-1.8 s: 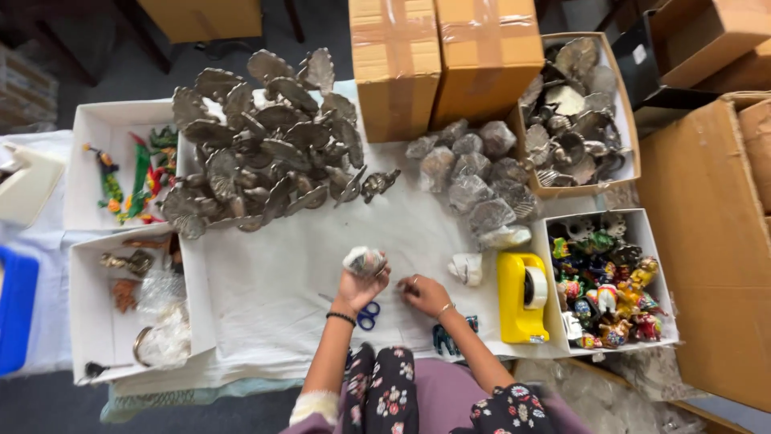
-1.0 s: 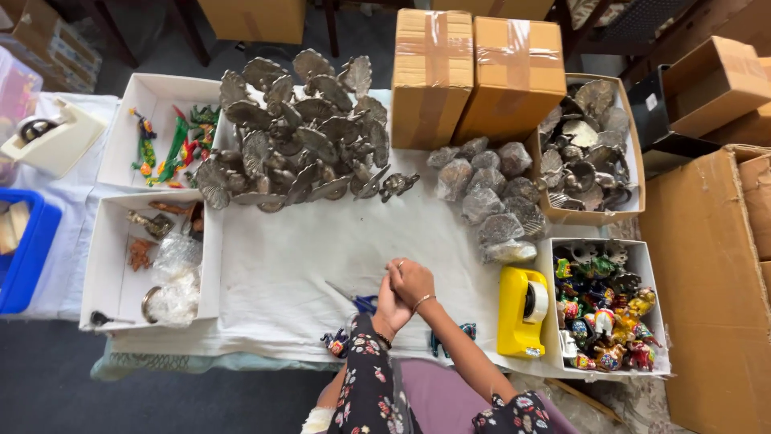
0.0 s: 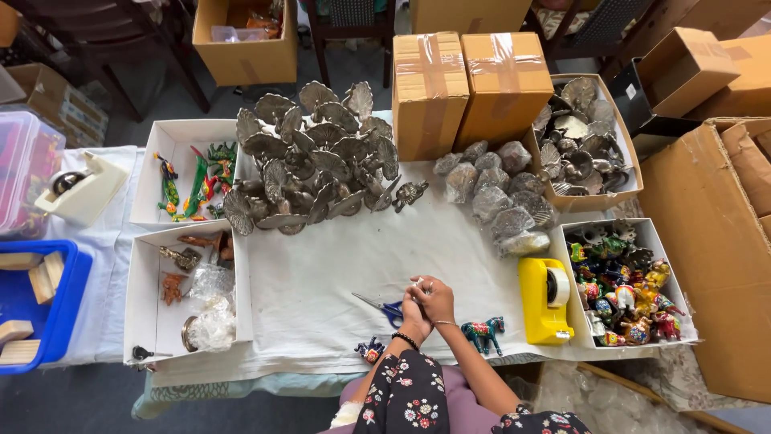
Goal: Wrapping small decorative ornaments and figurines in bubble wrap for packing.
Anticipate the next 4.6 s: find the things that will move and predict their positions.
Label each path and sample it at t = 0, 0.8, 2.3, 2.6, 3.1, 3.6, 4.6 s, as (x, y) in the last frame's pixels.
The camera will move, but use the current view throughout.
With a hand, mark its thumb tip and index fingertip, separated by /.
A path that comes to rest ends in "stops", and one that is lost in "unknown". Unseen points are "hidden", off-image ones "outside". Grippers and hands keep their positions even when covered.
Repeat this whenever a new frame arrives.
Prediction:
small bubble-wrapped figurine: (416, 289) (412, 302) (433, 302) (420, 292) (431, 285) (423, 269) (497, 171)
left hand: (408, 281)/(421, 275) (401, 284)/(415, 282) (423, 282)/(442, 285) (404, 276)/(428, 280) (421, 271)/(432, 274) (417, 261)/(426, 261) (515, 166)/(497, 169)
right hand: (409, 282)/(414, 287) (406, 270)/(405, 282) (429, 275)/(425, 281) (426, 274)/(419, 277) (435, 265)/(431, 263) (445, 272)/(444, 265) (441, 305)/(446, 299)

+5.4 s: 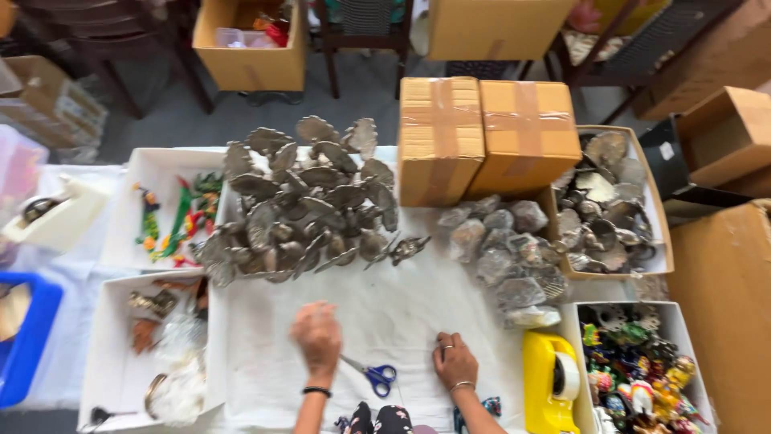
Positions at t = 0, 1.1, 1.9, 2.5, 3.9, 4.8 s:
clear bubble wrap sheet: (181, 332) (187, 337) (396, 337) (411, 340) hidden (387, 345)
silver metal figurine: (408, 248) (408, 248) (408, 248) (408, 248) (434, 296) (438, 348)
left hand: (329, 319)/(331, 307) (224, 332)/(218, 330) (355, 351)/(358, 341) (354, 340)/(340, 327) (414, 327)/(407, 324) (357, 319)/(352, 313)
right hand: (436, 347)/(438, 340) (433, 342)/(434, 335) (453, 321)/(449, 319) (443, 330)/(440, 330) (441, 294)/(438, 277) (452, 342)/(432, 329)

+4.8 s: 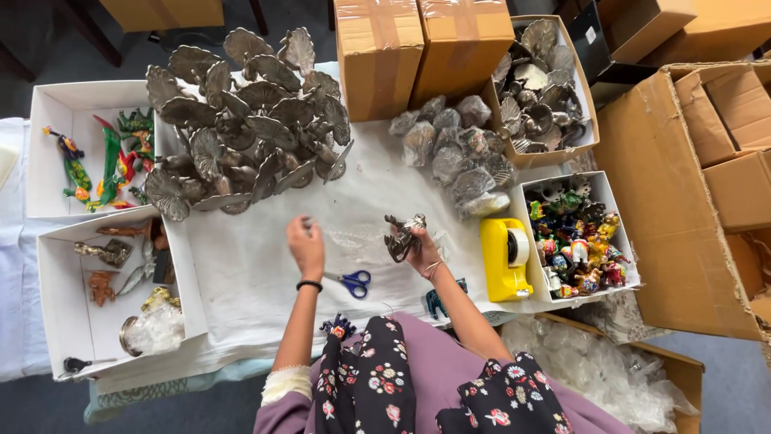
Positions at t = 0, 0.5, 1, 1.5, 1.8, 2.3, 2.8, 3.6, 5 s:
clear bubble wrap sheet: (355, 245) (357, 232) (376, 250) (368, 249) stops
silver metal figurine: (402, 237) (406, 228) (401, 221) (390, 227) (378, 247) (376, 251) (361, 252) (357, 246) (353, 262)
left hand: (322, 225)/(317, 221) (373, 248)/(368, 241) (369, 261)/(365, 244) (370, 277)/(349, 230) (371, 281)/(347, 231) (369, 287)/(344, 236) (373, 286)/(339, 237) (368, 284)/(339, 245) (369, 290)/(335, 251)
right hand: (415, 228)/(396, 225) (416, 217)/(404, 220) (409, 225)/(403, 221) (394, 232)/(398, 214) (385, 255)/(375, 231) (378, 258)/(366, 234) (368, 264)/(355, 229) (360, 259)/(354, 232) (360, 266)/(344, 248)

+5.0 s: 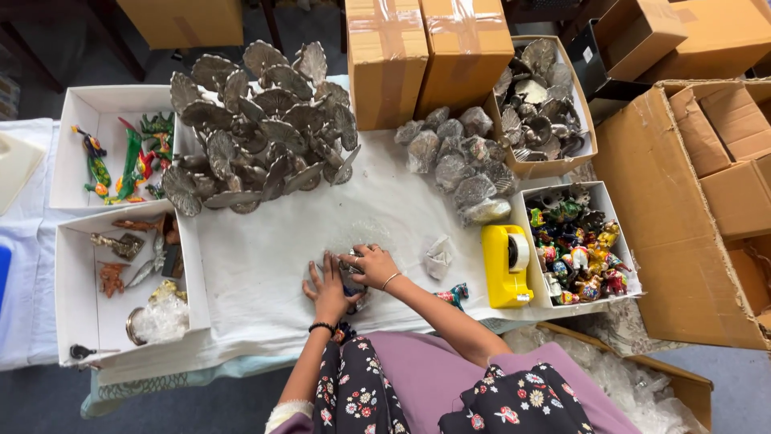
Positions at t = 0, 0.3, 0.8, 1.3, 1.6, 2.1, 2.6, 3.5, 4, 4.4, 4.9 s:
small bubble-wrapped figurine: (476, 149) (453, 148) (432, 205) (442, 200) (445, 212) (442, 226) (478, 175) (491, 148) (467, 158) stops
silver metal figurine: (349, 270) (359, 263) (359, 263) (359, 263) (359, 263) (359, 263) (359, 263) (359, 263) (352, 254) (351, 277) (352, 262)
left hand: (364, 298)/(332, 257) (363, 297)/(331, 255) (362, 290)/(332, 249) (364, 293)/(329, 253) (366, 292)/(330, 252) (363, 295)/(330, 252) (362, 294)/(329, 254) (362, 294)/(330, 254) (347, 278)/(334, 240) (343, 291)/(331, 239) (348, 302)/(331, 246)
right hand: (356, 274)/(340, 254) (443, 164)/(445, 155) (441, 218)/(440, 205) (436, 221)/(444, 197) (447, 230)/(449, 205) (447, 240)/(448, 217) (471, 186)/(488, 166) (478, 163)/(491, 137) (346, 265)/(350, 240) (356, 286)/(339, 264) (366, 281)/(345, 255)

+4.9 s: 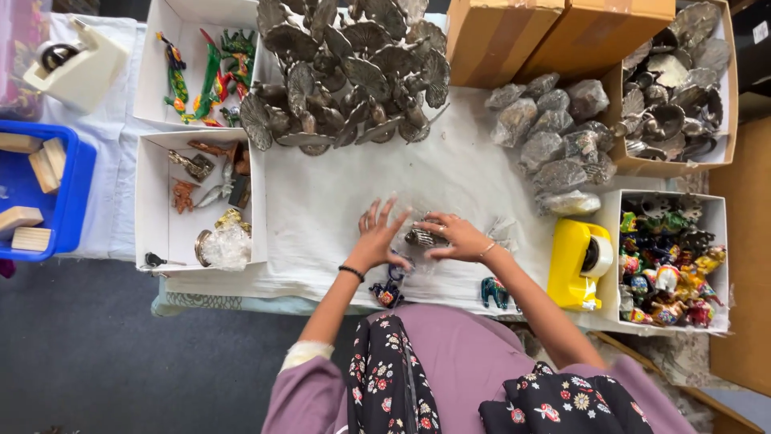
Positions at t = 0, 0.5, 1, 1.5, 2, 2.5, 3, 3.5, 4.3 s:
clear bubble wrap sheet: (424, 223) (434, 215) (430, 219) (449, 240) (436, 235) (439, 242) (432, 236) stops
silver metal figurine: (422, 234) (430, 231) (430, 231) (444, 230) (436, 237) stops
left hand: (408, 271)/(404, 212) (427, 263)/(418, 246) (413, 273)/(417, 260) (438, 239)/(437, 235) (433, 238)/(434, 228) (433, 240)/(430, 236) (424, 253)/(430, 244) (423, 248)/(433, 241) (425, 246)/(433, 239)
right hand: (433, 258)/(417, 227) (434, 248)/(437, 239) (433, 257)/(436, 242) (464, 250)/(468, 241) (447, 225)/(450, 217) (444, 247)/(441, 242) (509, 267)/(505, 257) (600, 294)/(626, 287) (585, 314)/(607, 314)

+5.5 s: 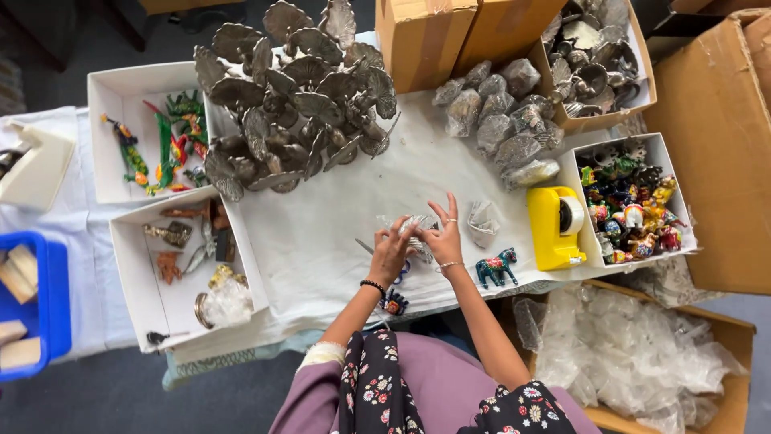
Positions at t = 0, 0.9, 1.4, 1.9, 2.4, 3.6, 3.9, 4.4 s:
clear bubble wrap sheet: (416, 235) (417, 225) (419, 228) (413, 223) (411, 224) stops
silver metal figurine: (418, 236) (421, 226) (422, 227) (419, 221) stops
left hand: (415, 250)/(418, 223) (412, 249)/(416, 230) (407, 245)/(419, 239) (430, 240)/(426, 226) (433, 256)/(423, 239) (429, 248)/(425, 241) (429, 239)/(427, 233) (431, 236)/(430, 230)
right hand: (419, 227)/(451, 192) (416, 246)/(443, 220) (465, 261)/(451, 248) (451, 253)/(450, 248) (432, 233)/(434, 228) (427, 210)/(433, 213) (427, 216)/(432, 215) (430, 220)/(429, 215)

